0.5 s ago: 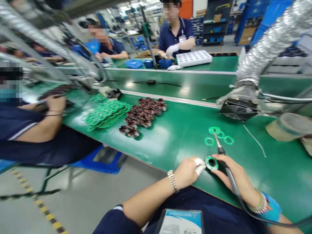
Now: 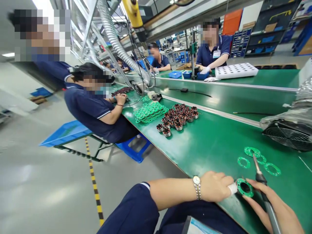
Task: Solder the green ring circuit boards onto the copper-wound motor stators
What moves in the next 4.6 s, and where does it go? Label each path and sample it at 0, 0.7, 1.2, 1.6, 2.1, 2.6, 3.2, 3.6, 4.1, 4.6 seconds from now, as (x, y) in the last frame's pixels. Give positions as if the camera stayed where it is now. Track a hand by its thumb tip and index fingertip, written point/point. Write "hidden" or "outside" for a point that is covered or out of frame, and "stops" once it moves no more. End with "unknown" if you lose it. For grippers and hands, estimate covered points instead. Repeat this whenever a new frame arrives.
soldering iron: (264, 191) (260, 193) (259, 194) (258, 193) (258, 194) (258, 194) (257, 193) (258, 194) (261, 197) (261, 196)
left hand: (230, 190)/(227, 189) (230, 187)/(233, 187) (234, 191)/(237, 191) (227, 181)/(234, 178) (230, 183)/(230, 192) (229, 183)/(228, 189) (233, 184)/(229, 185) (239, 183)/(234, 175) (233, 184)/(231, 188) (232, 182)/(233, 186)

